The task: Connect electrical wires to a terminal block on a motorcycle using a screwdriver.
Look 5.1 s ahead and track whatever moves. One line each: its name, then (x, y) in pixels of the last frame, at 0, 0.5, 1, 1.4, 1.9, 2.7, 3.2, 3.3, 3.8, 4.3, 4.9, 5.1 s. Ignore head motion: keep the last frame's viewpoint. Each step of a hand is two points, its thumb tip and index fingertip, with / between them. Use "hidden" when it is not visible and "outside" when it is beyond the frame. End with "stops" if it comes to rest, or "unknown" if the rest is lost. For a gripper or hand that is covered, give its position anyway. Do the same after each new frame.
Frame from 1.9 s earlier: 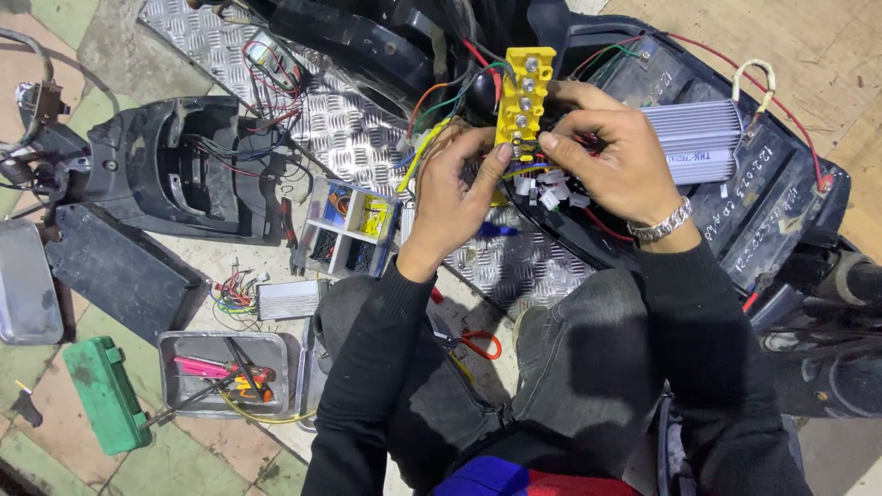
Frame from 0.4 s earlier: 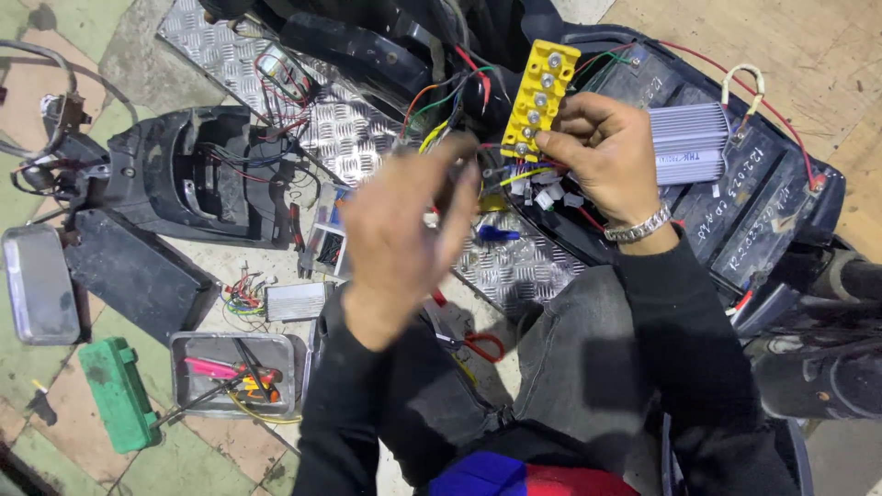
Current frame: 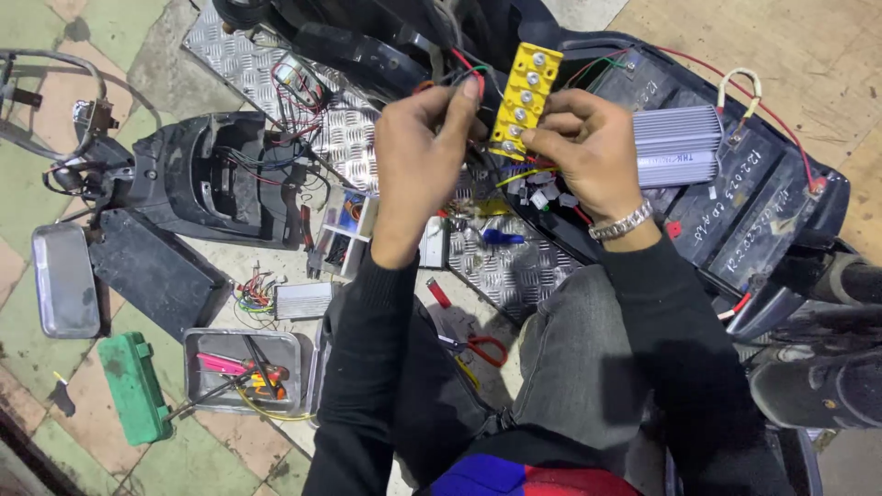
yellow terminal block: (525, 101) (507, 96) (504, 104) (513, 93) (515, 88) (519, 88) (545, 86) (541, 86) (550, 84) (527, 95) stops
red wire with ring terminal: (469, 69) (476, 94) (491, 105) (503, 113) (504, 113) (495, 109) (495, 84) (493, 88) (496, 102) (499, 117) (481, 106) (483, 107)
left hand: (471, 87)/(478, 113) (460, 55)/(487, 29) (470, 85)/(479, 59) (479, 102)/(499, 88) (475, 107)/(496, 94) (456, 129)/(497, 73) (421, 130)/(433, 79) (483, 117)/(524, 48) (523, 118)/(522, 94) (503, 22)/(488, 21) (446, 112)/(452, 106) (439, 144)/(465, 144)
right hand: (531, 139)/(537, 109) (522, 132)/(514, 109) (514, 139)/(511, 117) (520, 125)/(516, 105) (523, 124)/(518, 98) (524, 128)/(528, 93) (536, 132)/(553, 76) (534, 133)/(549, 80) (542, 130)/(552, 72) (520, 140)/(536, 84) (516, 138)/(532, 96) (517, 138)/(535, 96)

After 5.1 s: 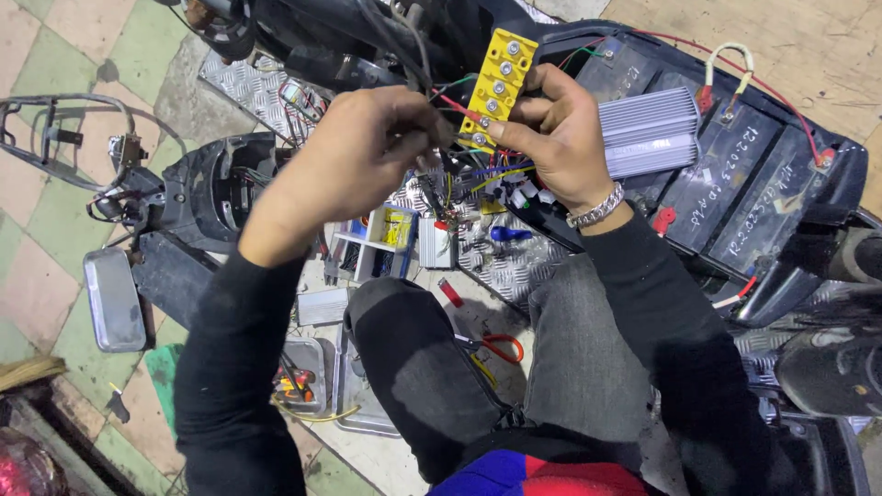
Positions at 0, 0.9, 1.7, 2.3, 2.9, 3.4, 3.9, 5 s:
left hand: (411, 148)/(436, 145) (473, 139)/(487, 119) (469, 140)/(482, 115) (484, 120)/(479, 108) (494, 130)/(492, 110) (489, 122)/(475, 112) (482, 125)/(475, 115) (481, 124)/(474, 112)
right hand: (494, 132)/(507, 88) (493, 138)/(501, 94) (508, 120)/(509, 87) stops

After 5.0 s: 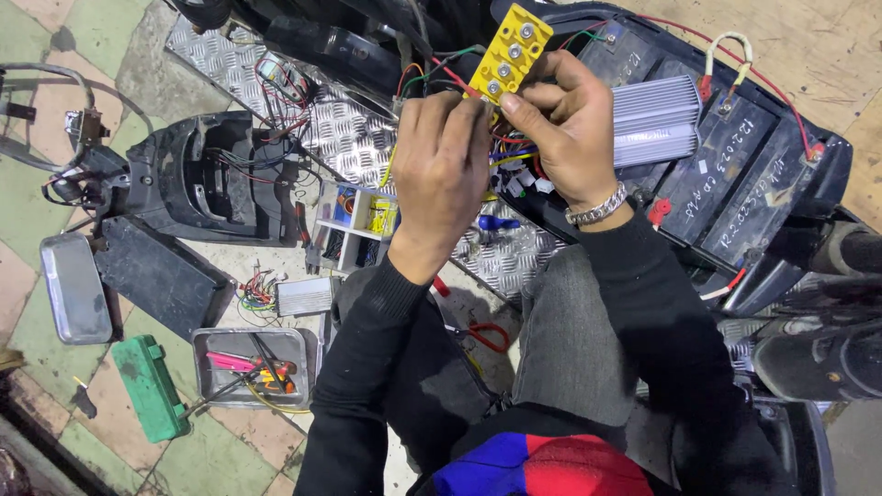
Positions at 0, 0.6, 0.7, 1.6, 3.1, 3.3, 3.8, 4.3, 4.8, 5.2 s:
yellow terminal block: (506, 66) (511, 74) (511, 76) (500, 86) (486, 97) (486, 94) (488, 99) hidden hidden hidden
left hand: (484, 112)/(477, 100) (469, 14)/outside (475, 18)/(486, 6) (493, 54)/(489, 50) (500, 75)/(518, 17) (500, 71)/(474, 62) (492, 56)/(498, 32) (508, 39)/(507, 2) (510, 31)/outside (523, 28)/(489, 22)
right hand: (508, 104)/(519, 74) (518, 107)/(526, 54) (525, 98)/(524, 56) (539, 95)/(519, 60) (494, 76)/(501, 84) (497, 75)/(505, 86) (494, 75)/(499, 87) (501, 93)/(494, 61) (494, 85)/(498, 73) (489, 90)/(499, 80)

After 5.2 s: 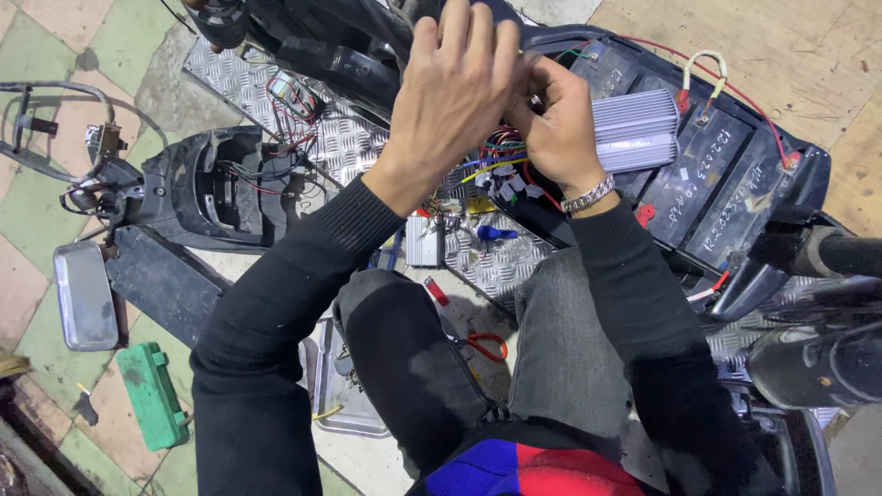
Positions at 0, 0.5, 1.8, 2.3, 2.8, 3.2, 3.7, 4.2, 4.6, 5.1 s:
yellow terminal block: hidden (483, 91) (474, 83) (472, 101) (469, 107) (473, 110) (471, 130) (466, 136) (461, 141) (459, 146)
left hand: (518, 41)/(487, 36) outside/(453, 13) (486, 33)/(463, 45) (488, 55)/(461, 60) (476, 82)/(459, 66) (476, 52)/(468, 46) (453, 105)/(434, 106) (466, 110)/(438, 111) (461, 114)/(427, 119) (448, 117)/(419, 118)
right hand: (488, 99)/(498, 91) (493, 89)/(500, 94) (520, 75)/(511, 80) (510, 83)/(507, 110) (500, 90)/(502, 65) (508, 94)/(503, 70) (498, 105)/(489, 82) (490, 115)/(486, 88) (484, 120)/(477, 92) (481, 125)/(472, 97)

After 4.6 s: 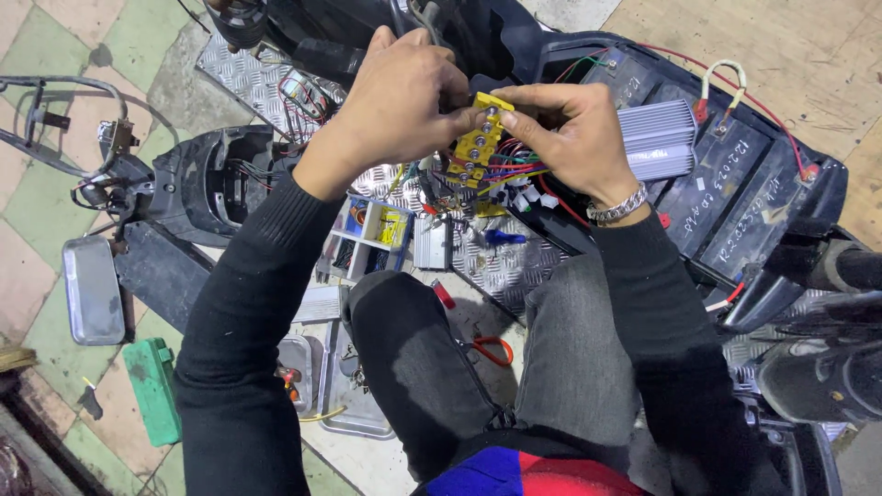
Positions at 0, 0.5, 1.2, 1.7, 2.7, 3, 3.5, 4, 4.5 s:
yellow terminal block: (478, 142) (477, 147) (484, 150) (486, 144) (499, 148) (495, 155) (485, 155) (505, 122) hidden
left hand: (479, 115)/(445, 119) (466, 117)/(437, 118) (460, 81)/(450, 79) (442, 171)/(460, 153) (503, 133)/(505, 117) (504, 134)/(503, 121) (495, 122)/(486, 116) (500, 126)/(499, 120) (512, 130)/(524, 89)
right hand: (503, 122)/(497, 94) (499, 127)/(492, 99) (501, 125)/(498, 108) (507, 121)/(503, 103) (507, 118)/(504, 107) (511, 122)/(504, 107) (503, 136)/(499, 112) (516, 121)/(506, 102) (524, 121)/(507, 104)

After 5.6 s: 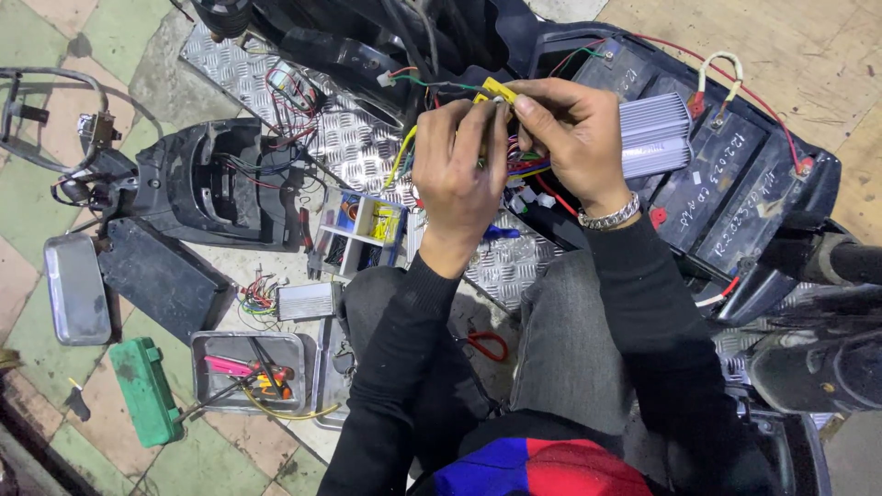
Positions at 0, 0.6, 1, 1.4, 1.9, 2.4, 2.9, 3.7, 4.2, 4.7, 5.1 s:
yellow terminal block: (496, 99) (499, 102) (502, 97) (502, 96) (501, 94) (499, 94) (507, 96) (480, 85) (480, 85) (473, 99) (492, 101)
yellow, blue and green controller wires: (528, 169) (528, 169) (528, 169) (528, 169) (528, 169) (528, 169) (528, 169) (501, 153) (512, 172) (513, 181) (513, 181)
yellow motor wire: (400, 156) (400, 156) (400, 156) (400, 156) (400, 156) (400, 156) (400, 156) (400, 156) (400, 156) (394, 126) (403, 115)
left hand: (500, 114)/(492, 100) (510, 113)/(496, 94) (508, 113)/(495, 98) (505, 114)/(496, 97) (500, 117)/(496, 90) (507, 115)/(493, 93) (496, 114)/(491, 93) (486, 161)/(488, 154) (462, 169)/(459, 163) (426, 143)/(430, 116) (426, 120)/(438, 125)
right hand: (518, 107)/(505, 89) (524, 107)/(513, 87) (526, 106)/(514, 87) (524, 106)/(514, 87) (519, 106)/(513, 87) (519, 104)/(513, 85) (529, 101)/(520, 82) (534, 151)/(510, 143) (527, 162)/(526, 157) (491, 116)/(518, 40) (506, 96)/(501, 60)

